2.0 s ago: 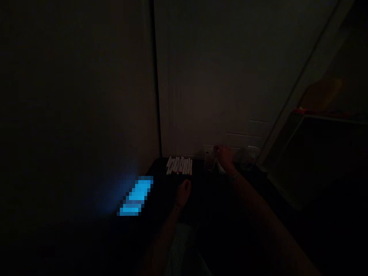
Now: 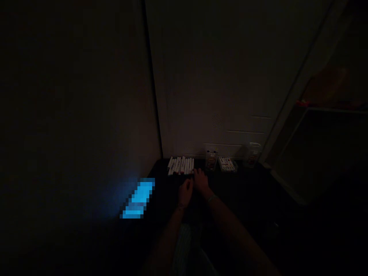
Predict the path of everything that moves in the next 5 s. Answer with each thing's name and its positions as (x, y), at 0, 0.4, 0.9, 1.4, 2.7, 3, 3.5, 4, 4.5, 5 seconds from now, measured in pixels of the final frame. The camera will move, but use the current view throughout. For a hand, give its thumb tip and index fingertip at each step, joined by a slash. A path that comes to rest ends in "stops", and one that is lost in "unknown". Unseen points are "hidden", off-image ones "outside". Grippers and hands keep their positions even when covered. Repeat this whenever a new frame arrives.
white marker pen: (193, 165) (194, 165) (200, 166) (198, 180) (196, 180) (197, 181) (205, 179) (202, 176) (195, 184) (197, 182)
left hand: (193, 182)/(194, 186) (193, 182)/(194, 186) (192, 182)/(194, 185) (187, 179)/(185, 175) (187, 179)/(189, 181) (187, 180)/(190, 181) (203, 190)/(203, 188) (199, 185)/(197, 181) (184, 180)/(186, 182) (187, 179)/(189, 182)
right hand: (194, 178)/(194, 171) (195, 174)/(195, 171) (203, 174)/(201, 171) (214, 178)/(208, 181) (208, 180)/(206, 181) (209, 180)/(208, 178) (207, 181)/(203, 179) (208, 182)/(204, 179) (205, 182)/(203, 180) (208, 180)/(206, 180)

